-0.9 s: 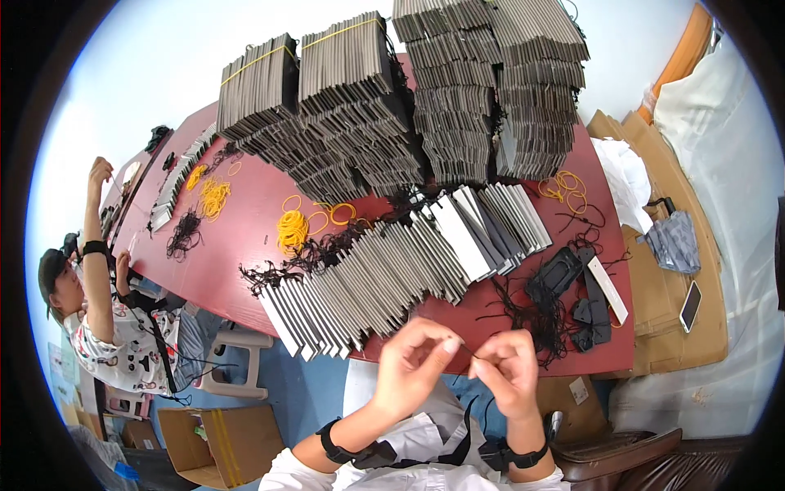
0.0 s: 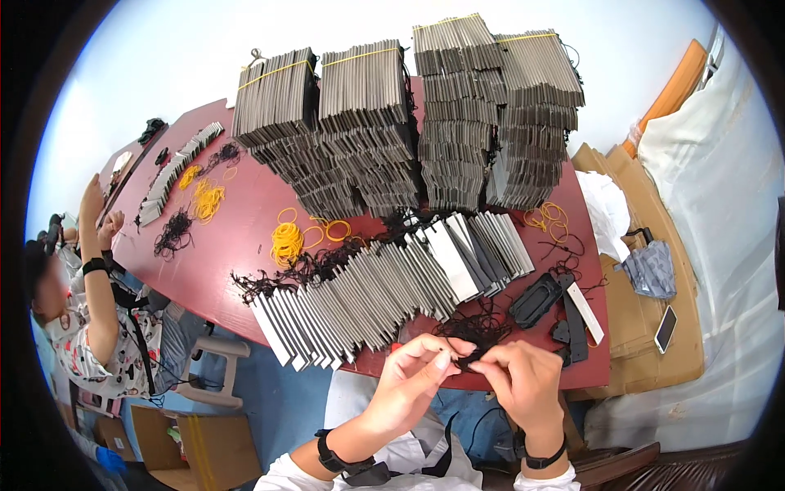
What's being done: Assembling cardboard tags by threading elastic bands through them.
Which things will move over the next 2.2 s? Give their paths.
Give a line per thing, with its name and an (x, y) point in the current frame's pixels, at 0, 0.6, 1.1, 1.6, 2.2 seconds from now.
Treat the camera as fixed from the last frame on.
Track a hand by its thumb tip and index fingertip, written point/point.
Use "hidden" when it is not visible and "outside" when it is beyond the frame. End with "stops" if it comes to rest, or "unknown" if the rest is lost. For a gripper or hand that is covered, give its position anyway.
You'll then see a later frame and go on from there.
black elastic band: (466, 361) (446, 398) (439, 405) (441, 417) (447, 404)
left hand: (445, 361)/(453, 357) (438, 416)/(446, 409) (432, 405)/(435, 401) (438, 415)/(437, 411) (434, 394)/(434, 399)
right hand: (477, 361)/(492, 360) (452, 389)/(451, 382) (436, 411)/(449, 399) (444, 417)/(449, 406) (450, 411)/(454, 403)

